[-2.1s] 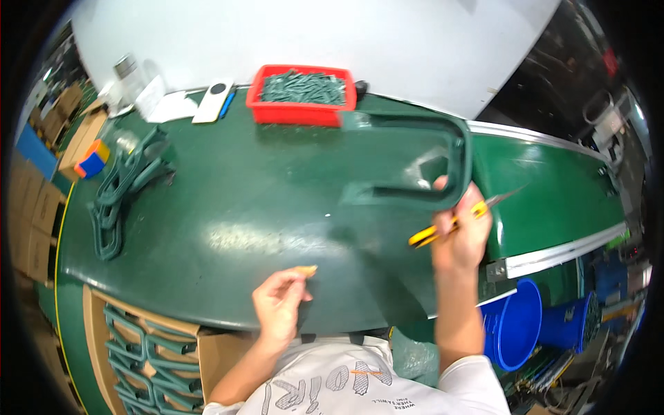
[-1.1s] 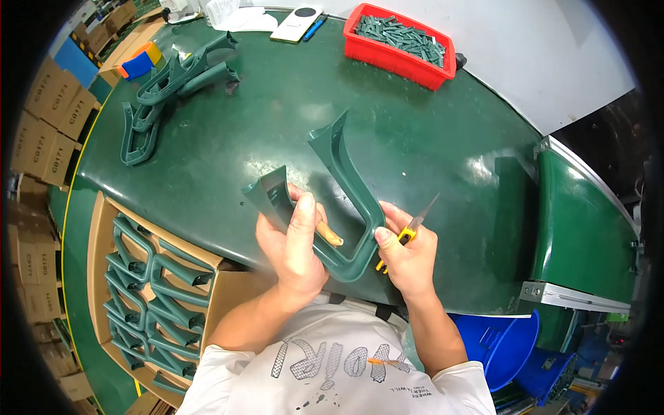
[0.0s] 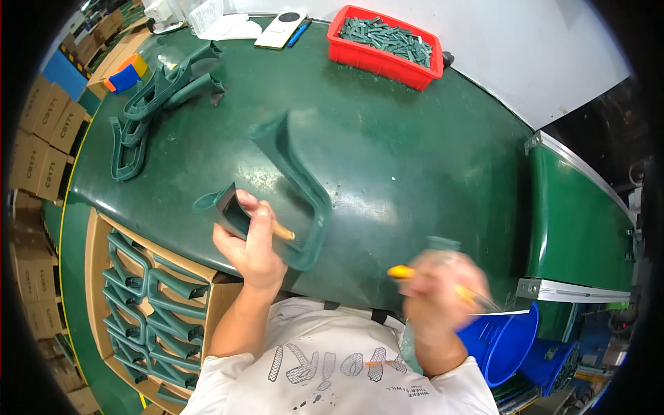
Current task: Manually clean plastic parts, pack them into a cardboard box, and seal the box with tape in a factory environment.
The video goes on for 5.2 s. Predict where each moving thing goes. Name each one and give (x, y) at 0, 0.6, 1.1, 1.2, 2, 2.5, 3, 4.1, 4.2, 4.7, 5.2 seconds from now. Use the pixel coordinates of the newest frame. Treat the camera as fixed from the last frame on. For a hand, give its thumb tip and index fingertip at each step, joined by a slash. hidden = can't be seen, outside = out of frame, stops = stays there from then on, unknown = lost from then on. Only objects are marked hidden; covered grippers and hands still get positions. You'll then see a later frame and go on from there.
green U-shaped plastic handle: (313, 230) (333, 293) (192, 205) (212, 170) (223, 171) (245, 192) (238, 171) (267, 198) (267, 198) (230, 181) (230, 176)
yellow utility knife: (441, 284) (386, 245) (388, 271) (399, 262) (377, 274) (373, 249) (368, 282) (378, 266) (378, 265) (390, 250) (394, 224)
left hand: (262, 205)/(252, 196) (274, 228)/(293, 191) (332, 251)/(310, 222) (322, 253)/(308, 222) (323, 264)/(318, 234) (342, 307)/(337, 266) (333, 284)/(329, 247) (341, 273)/(333, 246) (340, 273)/(332, 246) (327, 283)/(318, 250) (321, 291)/(314, 253)
right hand: (438, 267)/(430, 277) (357, 238)/(349, 237) (377, 272)/(362, 245) (391, 264)/(381, 244) (366, 274)/(370, 271) (365, 250)/(369, 247) (369, 276)/(368, 293) (379, 270)/(385, 260) (378, 269)/(385, 260) (387, 255)/(391, 247) (390, 229)/(394, 220)

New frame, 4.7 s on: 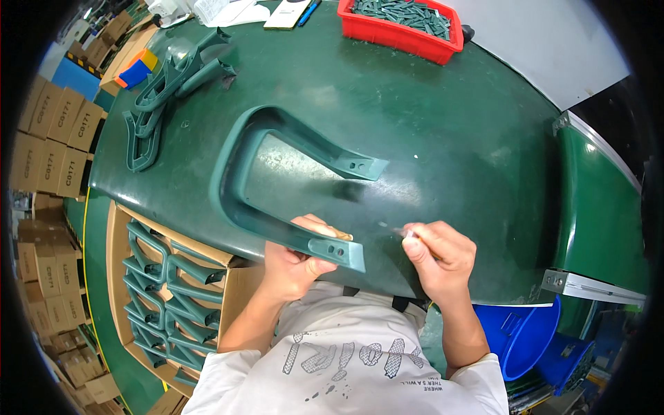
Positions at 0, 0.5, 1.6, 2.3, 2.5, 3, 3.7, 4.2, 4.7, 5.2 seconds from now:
green U-shaped plastic handle: (233, 166) (232, 161) (245, 174) (229, 173) (233, 171) (181, 193) (147, 367) (142, 375) (157, 358) (160, 354)
yellow utility knife: (407, 233) (425, 205) (458, 246) (394, 255) (402, 250) (453, 170) (458, 158) (459, 159) (462, 161) (463, 168)
left hand: (338, 269)/(330, 234) (331, 278)/(325, 237) (310, 300)/(323, 261) (322, 248)/(316, 223) (327, 247)/(321, 223) (271, 274)/(247, 259) (177, 364)/(181, 370) (170, 365)/(175, 370) (183, 362)/(186, 365) (183, 354)/(186, 358)
right hand: (404, 239)/(408, 229) (407, 210)/(412, 201) (422, 215)/(407, 240) (381, 251)/(389, 236) (383, 248)/(392, 234) (455, 162)/(457, 159) (452, 145)/(454, 135) (453, 144)/(455, 134) (453, 146)/(454, 137) (453, 151)/(454, 141)

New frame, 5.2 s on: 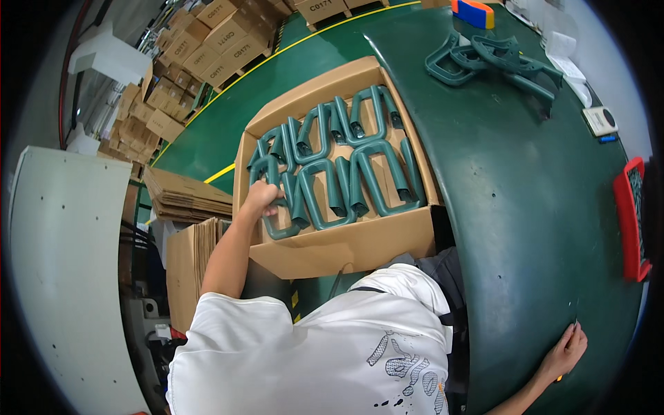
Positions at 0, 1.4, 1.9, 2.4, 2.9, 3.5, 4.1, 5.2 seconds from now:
green U-shaped plastic handle: (267, 169) (265, 203) (265, 203) (265, 203) (265, 203) (265, 203) hidden hidden
yellow utility knife: (570, 342) (578, 330) (572, 325) (566, 341) stops
flat cardboard sheet marked 2#: (185, 275) (185, 275) (185, 275) (185, 275) (192, 280) (177, 275) (197, 184) (289, 140)
left hand: (281, 191)/(278, 196) (247, 281)/(240, 261) (274, 229)/(264, 214) (302, 204)/(287, 194) (227, 296)/(205, 292) (199, 294)/(200, 295) (237, 239)/(233, 221) (258, 249)/(260, 251)
right hand: (573, 328)/(579, 324) (565, 325)/(568, 323) (565, 327)/(572, 320) (546, 357)/(558, 341) (454, 308)/(455, 297) (410, 275)/(414, 267) (404, 298)/(409, 290) (380, 201)/(372, 177)

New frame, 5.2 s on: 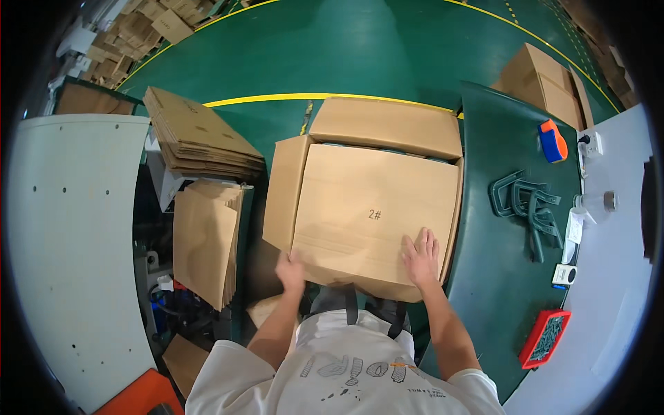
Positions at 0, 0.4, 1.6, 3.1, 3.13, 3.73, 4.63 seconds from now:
cardboard box: (371, 205) (375, 208) (370, 218) (344, 209) (346, 212) (358, 224) (365, 219)
flat cardboard sheet marked 2#: (376, 215) (328, 212) (328, 212) (328, 212) (328, 212) (328, 212) hidden
left hand: (299, 256)/(297, 253) (264, 254)/(270, 250) (289, 234)/(289, 233) (262, 199)/(262, 200) (262, 209)/(262, 209) (259, 249)/(265, 244) (286, 231)/(287, 231)
right hand: (408, 257)/(410, 238) (435, 276)/(448, 267) (417, 298)/(418, 301) (356, 271)/(393, 275) (363, 272)/(400, 275) (473, 167)/(464, 175) (442, 202)/(443, 204)

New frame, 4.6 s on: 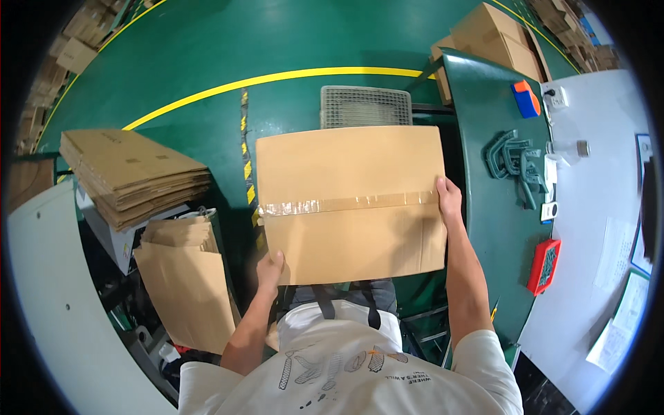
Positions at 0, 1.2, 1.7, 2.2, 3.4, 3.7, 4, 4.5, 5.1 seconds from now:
cardboard box: (351, 205) (353, 208) (358, 196) (358, 196) (363, 193) (360, 207) (350, 211) (340, 207) (390, 218)
orange and blue tape dispenser: (526, 99) (489, 118) (366, 217) (361, 214) (365, 219) (484, 200) (483, 203) (445, 198) (497, 110)
left hand: (279, 250)/(276, 247) (279, 211)/(267, 211) (313, 215)/(314, 222) (304, 207)/(306, 208) (271, 206)/(276, 215) (255, 210)/(259, 219) (249, 210)/(254, 219) (246, 209)/(250, 215) (264, 242)/(248, 233)
right hand: (439, 177)/(435, 177) (489, 130)/(486, 116) (379, 227)/(368, 212) (362, 227)/(363, 210) (374, 225)/(382, 214) (485, 207)/(491, 198) (482, 206)/(495, 204) (432, 208)/(443, 212) (502, 124)/(505, 119)

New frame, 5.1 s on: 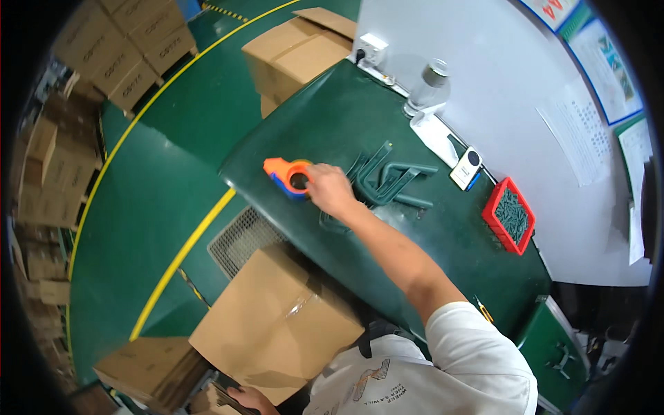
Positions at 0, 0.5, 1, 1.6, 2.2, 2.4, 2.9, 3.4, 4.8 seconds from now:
white label sheet: (434, 135) (434, 135) (423, 121) (428, 113) (437, 116) (441, 119) (435, 123) (429, 123) (429, 113)
left hand: (240, 387)/(229, 386) (365, 175)/(358, 167) (407, 110)/(402, 114) (400, 105)/(402, 108) (418, 115)/(419, 118) (425, 121)/(426, 124) (425, 135)/(424, 137) (412, 115)/(412, 118) (413, 124)/(412, 128)
right hand: (310, 179)/(310, 169) (442, 141)/(437, 131) (428, 157)/(427, 147) (427, 136)/(427, 130) (427, 128)/(429, 124) (430, 130)/(430, 129) (428, 138)/(424, 143) (438, 137)/(432, 138) (434, 120)/(426, 122)

